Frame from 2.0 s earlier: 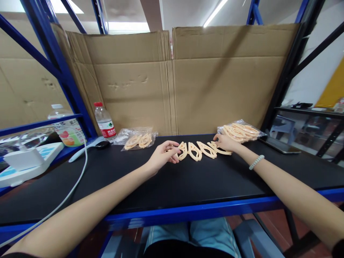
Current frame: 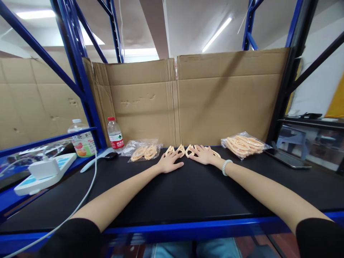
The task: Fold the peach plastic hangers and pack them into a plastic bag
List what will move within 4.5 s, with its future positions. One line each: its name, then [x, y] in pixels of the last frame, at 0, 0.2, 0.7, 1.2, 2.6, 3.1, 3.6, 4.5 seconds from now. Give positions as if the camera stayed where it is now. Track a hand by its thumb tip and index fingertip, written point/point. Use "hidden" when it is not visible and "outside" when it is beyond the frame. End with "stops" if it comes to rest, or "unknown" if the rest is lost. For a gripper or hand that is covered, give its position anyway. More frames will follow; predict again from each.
clear plastic bag: [129, 148] [129, 148] [129, 148] [129, 148] [171, 152] [194, 177] [192, 179] [192, 180]
left hand: [184, 164]/[182, 154] [179, 164]/[180, 156] [174, 167]/[177, 162] [166, 161]/[172, 158] [175, 167]/[185, 166] [184, 169]/[190, 162] [190, 186]/[190, 168] [189, 179]/[193, 169]
right hand: [189, 157]/[190, 148] [196, 154]/[195, 146] [202, 154]/[204, 148] [204, 151]/[205, 139] [209, 149]/[205, 141] [198, 160]/[192, 153] [195, 181]/[188, 168] [204, 154]/[197, 151]

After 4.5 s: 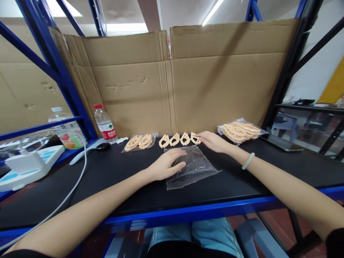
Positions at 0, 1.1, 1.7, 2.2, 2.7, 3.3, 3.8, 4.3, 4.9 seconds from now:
peach folding plastic hanger: hidden [212, 151] [218, 161] [230, 186] [209, 186] [193, 166] [197, 156] [193, 158] [193, 158]
peach folding plastic hanger: [196, 138] [196, 138] [196, 138] [196, 138] [196, 138] [196, 138] [196, 138] [203, 141] [210, 144]
left hand: [186, 166]/[189, 156] [187, 174]/[193, 177] [186, 176]/[193, 179] [189, 179]/[189, 180] [189, 176]/[195, 170] [188, 176]/[195, 164] [189, 175]/[196, 166] [188, 175]/[194, 171] [185, 178]/[193, 174]
right hand: [200, 141]/[193, 138] [222, 151]/[220, 149] [237, 175]/[225, 163] [254, 213]/[235, 203] [235, 214]/[216, 204] [191, 184]/[188, 180] [202, 170]/[198, 166] unknown

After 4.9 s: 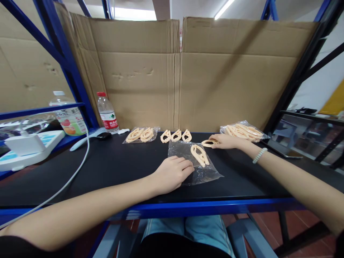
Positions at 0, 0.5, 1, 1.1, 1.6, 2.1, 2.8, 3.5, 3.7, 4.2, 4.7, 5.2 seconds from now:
peach folding plastic hanger: [210, 143] [225, 167] [237, 183] [239, 184] [183, 160] [178, 153] stops
peach folding plastic hanger: [187, 136] [187, 136] [187, 136] [187, 136] [187, 136] [187, 136] [186, 137] [194, 136] [194, 136] [214, 155] [225, 184] [198, 180]
left hand: [185, 174]/[193, 170] [177, 186]/[188, 179] [179, 183]/[185, 173] [178, 183]/[185, 172] [172, 180]/[188, 166] [170, 181]/[188, 162] [175, 183]/[185, 170] [175, 182]/[186, 171] [176, 182]/[186, 171] [177, 182]/[186, 171] [178, 182]/[185, 171] [176, 182]/[185, 162]
right hand: [212, 146]/[209, 142] [241, 194]/[228, 173] [273, 218]/[256, 200] [272, 223]/[259, 199] [189, 180]/[182, 171] [184, 176]/[178, 165] [196, 136]/[184, 133] [206, 137]/[193, 133] [204, 138]/[197, 136] [225, 168]/[214, 162] [247, 214]/[229, 202] [221, 211]/[201, 200]

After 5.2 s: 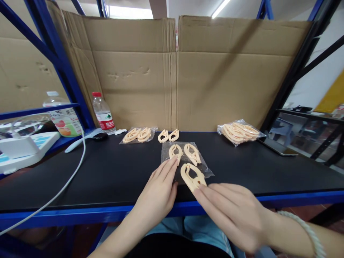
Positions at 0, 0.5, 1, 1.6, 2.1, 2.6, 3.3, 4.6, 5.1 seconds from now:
peach folding plastic hanger: [194, 179] [190, 149] stops
peach folding plastic hanger: [174, 135] [174, 135] [174, 135] [180, 138] [187, 138] [192, 137] [193, 176] [169, 151] [169, 151]
right hand: [217, 210]/[197, 199] [196, 163]/[192, 158] [191, 128]/[183, 127] [188, 139]/[184, 138] [194, 138]/[194, 136] [200, 137]/[198, 134] [220, 209]/[203, 197] [182, 139]/[182, 141] [170, 135]/[164, 135]

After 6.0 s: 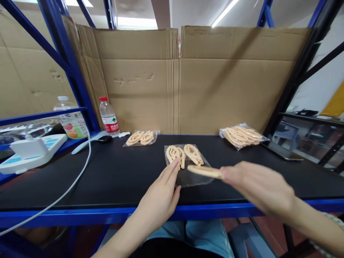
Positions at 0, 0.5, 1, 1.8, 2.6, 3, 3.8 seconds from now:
peach folding plastic hanger: [193, 156] [193, 156] [193, 156] [199, 158] [199, 162] [200, 162] [206, 159]
peach folding plastic hanger: [178, 156] [178, 156] [178, 156] [181, 161] [181, 165] [182, 164] hidden
peach folding plastic hanger: [193, 153] [193, 153] [193, 153] [196, 156] [197, 160] [198, 159] [202, 157]
peach folding plastic hanger: [173, 154] [173, 154] [173, 154] [175, 160] [175, 164] [176, 162] [182, 163]
peach folding plastic hanger: [207, 172] [183, 155] [184, 152] [187, 155] [189, 160] [190, 159] [194, 158]
clear plastic bag: [188, 163] [185, 161] [186, 164] [188, 160] [189, 164] [190, 163] [195, 160]
left hand: [178, 186]/[184, 162] [177, 186]/[183, 162] [175, 185]/[183, 163] [168, 176]/[168, 181] [167, 174]/[174, 176] [169, 179]/[176, 175] [171, 163]/[171, 171]
right hand: [231, 180]/[221, 175] [184, 170]/[181, 165] [194, 165]/[190, 162] [212, 165]/[214, 167] [210, 166]/[207, 167] [213, 172]/[204, 168] [219, 152]/[219, 155]

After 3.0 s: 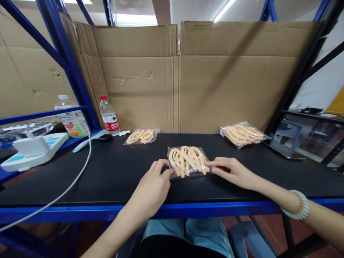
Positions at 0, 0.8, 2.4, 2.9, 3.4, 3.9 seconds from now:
clear plastic bag: [189, 161] [193, 158] [144, 137] [142, 134] stops
left hand: [168, 177]/[176, 173] [170, 161]/[170, 169] [133, 128]/[129, 129] [155, 126]/[154, 119] [179, 160]/[179, 158] [180, 161]/[181, 159]
right hand: [212, 171]/[204, 166] [219, 151]/[218, 153] unknown

